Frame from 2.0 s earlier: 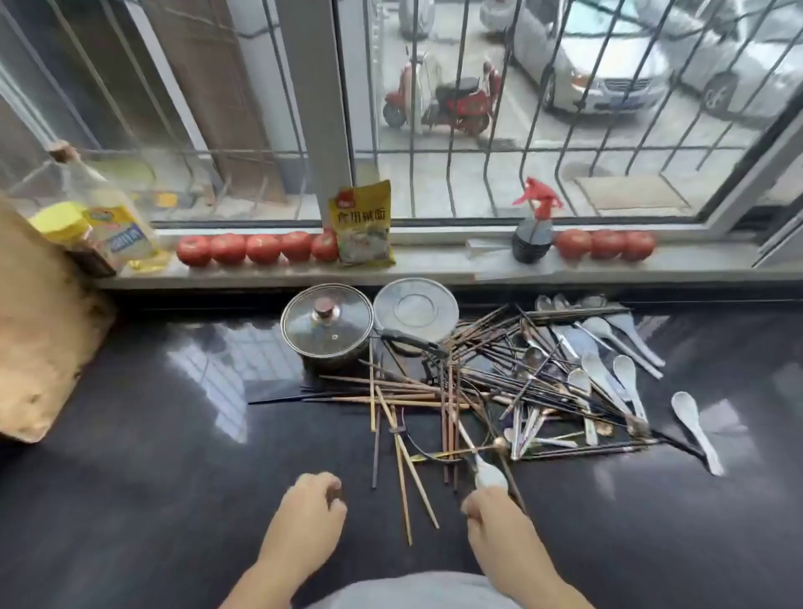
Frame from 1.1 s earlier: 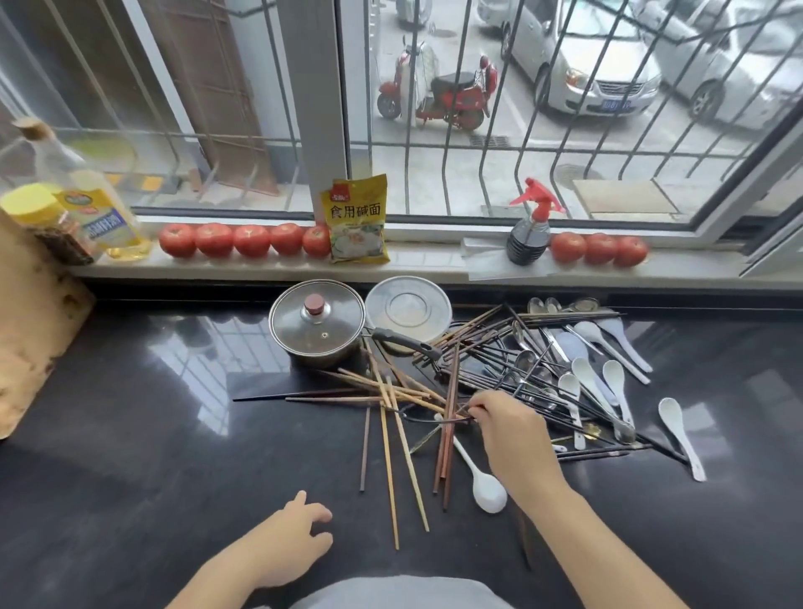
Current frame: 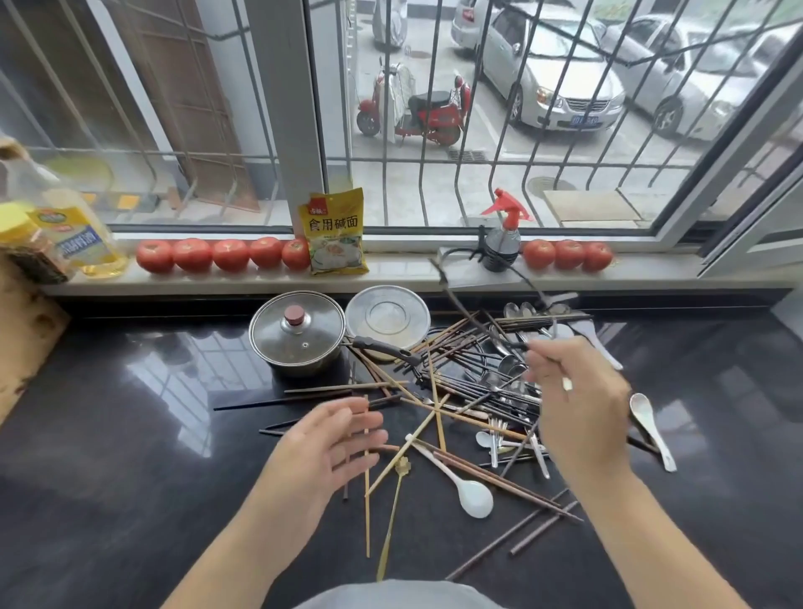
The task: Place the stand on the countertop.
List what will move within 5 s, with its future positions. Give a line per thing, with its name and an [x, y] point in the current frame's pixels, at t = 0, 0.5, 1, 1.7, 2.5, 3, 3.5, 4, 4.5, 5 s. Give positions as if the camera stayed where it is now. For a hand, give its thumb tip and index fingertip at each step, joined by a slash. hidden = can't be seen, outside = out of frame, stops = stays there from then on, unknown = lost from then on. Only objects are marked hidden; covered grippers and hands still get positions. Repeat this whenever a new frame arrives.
black wire ring stand: [492, 296] [351, 497] [252, 486] [251, 481] [244, 503] [294, 457] [291, 477] [330, 457] [299, 466] [268, 475]
black wire ring stand: [462, 367] [462, 367] [462, 367] [463, 367] [466, 345] [526, 335] [535, 275] [463, 344] [285, 438] [232, 465]
left hand: [347, 414]/[365, 407] [302, 469]/[317, 475] [247, 460]/[262, 459] [240, 465]/[262, 462] [230, 479]/[252, 478] [280, 441]/[302, 445] [281, 453]/[302, 457] [308, 425]/[330, 418] [284, 442]/[304, 445] [233, 456]/[260, 452]
right hand: [541, 354]/[534, 349] [425, 516]/[404, 516] [488, 463]/[483, 477] [491, 409]/[473, 403] [453, 385]/[465, 393] [546, 314]/[526, 327] [575, 254]/[551, 264] [527, 310]/[519, 325] [466, 433]/[449, 442] [481, 562]/[486, 578]

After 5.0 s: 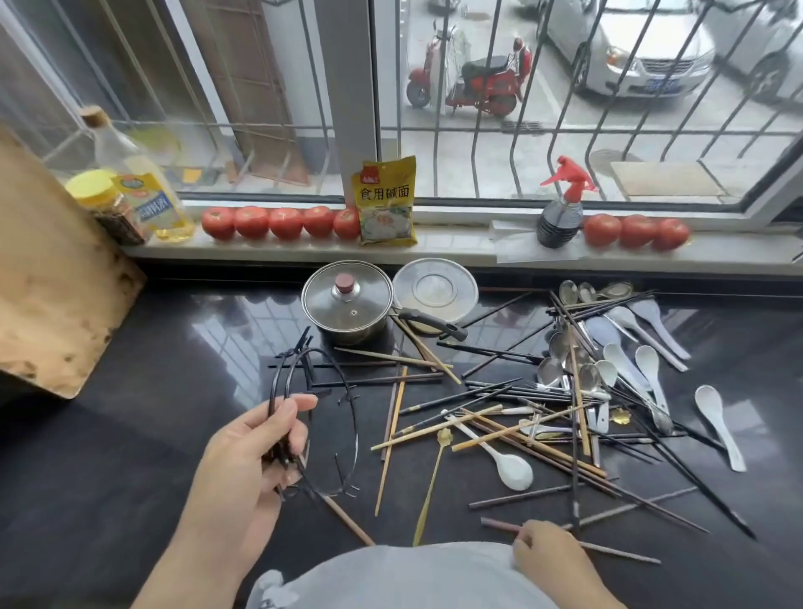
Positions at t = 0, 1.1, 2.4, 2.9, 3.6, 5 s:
black wire ring stand: [321, 427] [307, 448] [392, 392] [408, 388] [412, 395] [401, 402]
black wire ring stand: [296, 408] [495, 374] [436, 396] [424, 390] [425, 397] [402, 405]
left hand: [291, 406]/[315, 405] [279, 395]/[306, 419] [333, 396]/[364, 386] [350, 404]/[382, 402] [354, 406]/[384, 398] [333, 404]/[353, 402]
right hand: [519, 535]/[524, 550] [540, 367]/[521, 373] [380, 469]/[383, 464] [366, 455]/[377, 454] [361, 463]/[382, 460] [492, 337]/[473, 350]

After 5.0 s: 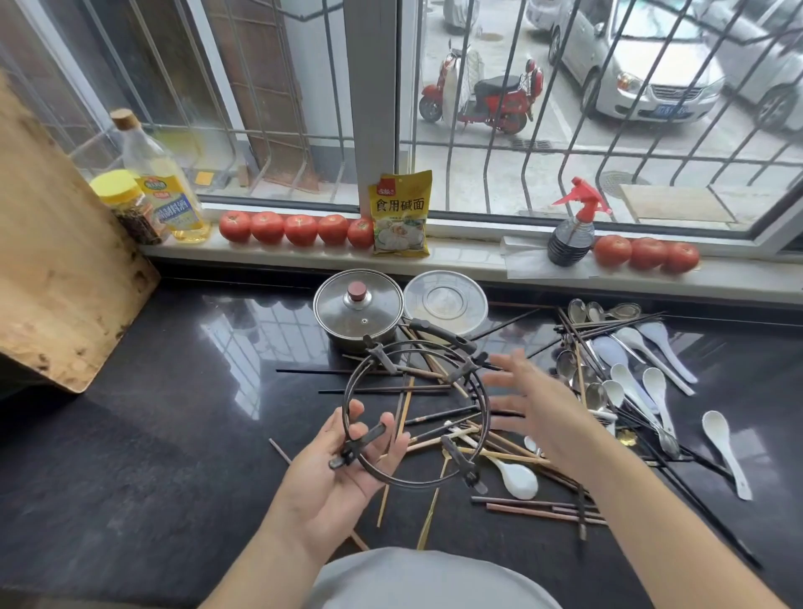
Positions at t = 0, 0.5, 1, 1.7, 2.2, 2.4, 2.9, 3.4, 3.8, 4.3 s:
black wire ring stand: [414, 413] [415, 442] [407, 445] [403, 465] [265, 474] [198, 446] [166, 424] [181, 308] [182, 313] [172, 300]
black wire ring stand: [418, 416] [418, 444] [409, 447] [405, 467] [267, 477] [200, 447] [169, 426] [183, 310] [183, 315] [174, 302]
left hand: [346, 412]/[366, 410] [356, 428]/[361, 410] [338, 432]/[355, 430] [338, 443]/[347, 436] [209, 472]/[214, 446] [150, 454]/[153, 433] [217, 475]/[210, 430] [184, 341]/[199, 330] [155, 342]/[171, 323] [145, 324]/[146, 326]
right hand: [506, 352]/[485, 364] [482, 403]/[460, 410] [469, 399]/[462, 408] [464, 425]/[444, 435] [324, 430]/[313, 447] [239, 409]/[233, 417] [284, 429]/[280, 416] [330, 383]/[319, 373] [327, 363]/[318, 356] [328, 365]/[315, 362]

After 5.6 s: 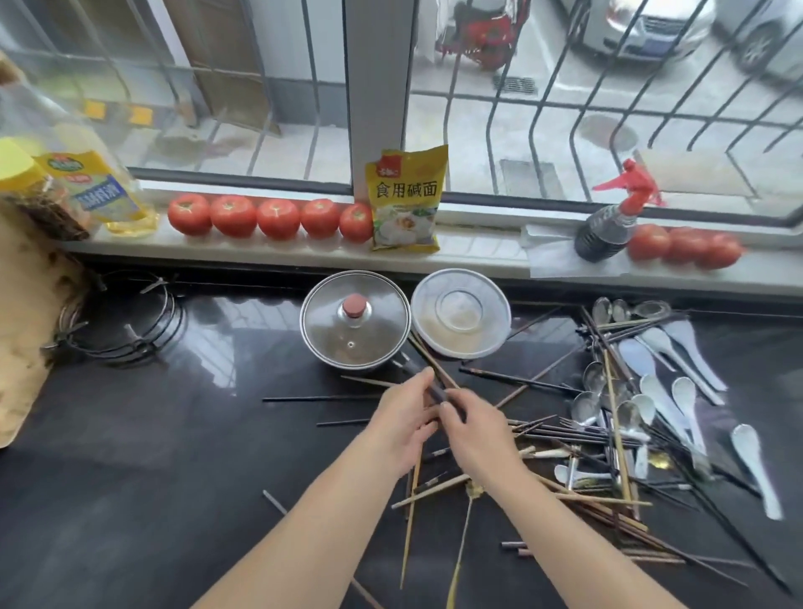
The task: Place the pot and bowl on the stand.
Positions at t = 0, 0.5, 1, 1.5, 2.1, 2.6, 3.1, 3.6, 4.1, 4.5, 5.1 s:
small pot with glass lid: [355, 321] [350, 322] [251, 285] [66, 281] [94, 289] [97, 289] [97, 289] [97, 289] [97, 289] [97, 289] hidden
clear lidded plastic bowl: [460, 314] [461, 313] [464, 315] [329, 339] [334, 340] [301, 389] [216, 319] [213, 305] stops
pile of chopsticks and spoons: [583, 433] [583, 433] [583, 433] [583, 433] [583, 433] [583, 433] [583, 433] [583, 433] [583, 433] [567, 441] [566, 425]
reddish brown chopstick: [279, 506] [279, 506] [279, 506] [279, 506] [279, 506] [279, 506] [279, 506] [279, 506] [428, 539] [476, 502] [521, 471]
left hand: [431, 376]/[436, 385] [356, 407]/[362, 422] [231, 392]/[210, 443] [17, 366]/[14, 407] [31, 365]/[23, 397] [252, 431]/[268, 437] [189, 354]/[186, 348] [231, 441]/[239, 447] [433, 487]/[416, 462] [360, 411]/[331, 376] [489, 450]/[496, 435]
right hand: [444, 402]/[437, 387] [482, 339]/[483, 345] [492, 348]/[491, 346] [356, 365]/[358, 366] [358, 367]/[360, 364] [337, 411]/[327, 417] [362, 393]/[352, 399] [409, 433]/[398, 442] [477, 586]/[468, 594] outside/[480, 555] [568, 566]/[557, 522]

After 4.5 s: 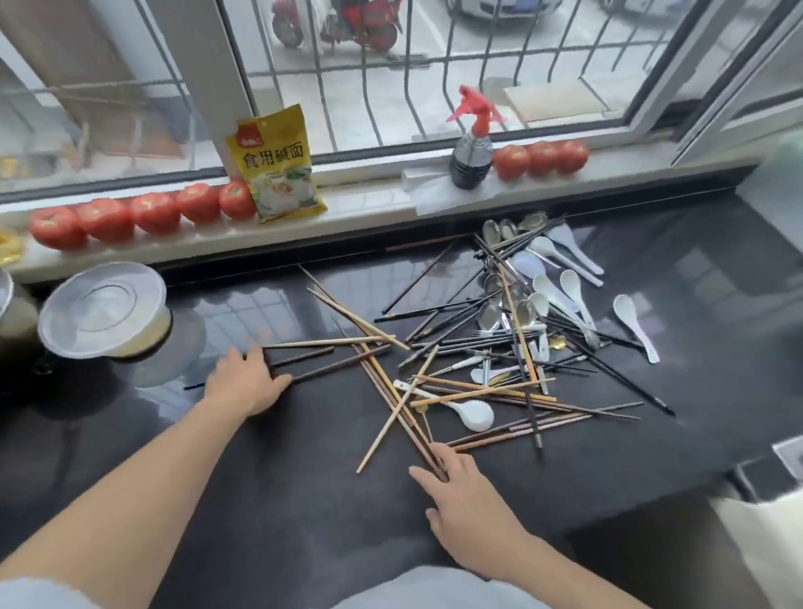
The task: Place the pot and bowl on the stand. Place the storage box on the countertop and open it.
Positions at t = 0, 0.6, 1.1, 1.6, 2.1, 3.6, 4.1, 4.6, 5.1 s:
pile of chopsticks and spoons: [496, 358] [497, 343] [493, 347] [493, 340] [517, 331] [509, 342] [537, 329] [553, 336] [553, 336]
white ceramic spoon: [632, 323] [632, 323] [632, 323] [632, 323] [632, 323] [632, 323] [626, 315] [604, 301] [604, 301]
reddish brown chopstick: [401, 417] [438, 382] [433, 396] hidden hidden hidden hidden hidden hidden
left hand: [284, 373]/[251, 351] [406, 371]/[413, 358] [315, 341]/[309, 337] [415, 325]/[386, 307] [424, 296]/[409, 281] [440, 345]/[416, 330] [495, 317]/[467, 299] [501, 329]/[487, 310] [700, 292]/[705, 281]
right hand: [430, 503]/[414, 460] [488, 443]/[475, 412] [522, 418]/[517, 395] [587, 382]/[605, 350] [588, 316]/[580, 299] [471, 286]/[454, 283] [638, 314]/[639, 310] [663, 326]/[647, 320] outside/[790, 318]

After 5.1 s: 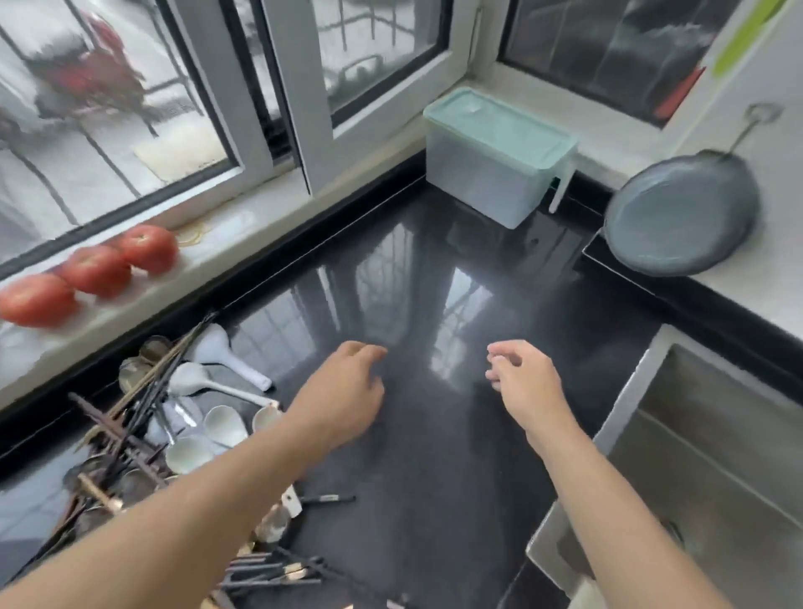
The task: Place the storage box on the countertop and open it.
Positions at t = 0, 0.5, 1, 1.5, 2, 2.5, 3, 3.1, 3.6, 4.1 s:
clear plastic storage box: [489, 172] [486, 172] [485, 244] [432, 388] outside hidden hidden hidden hidden hidden
mint green box lid: [499, 129] [500, 129] [500, 206] [465, 328] outside outside outside outside outside outside
left hand: [370, 374]/[382, 346] [413, 385]/[395, 316] [405, 387]/[390, 329] outside unknown
right hand: [501, 360]/[486, 350] [528, 177]/[528, 149] [508, 262]/[503, 255] [463, 432]/[469, 415] outside unknown

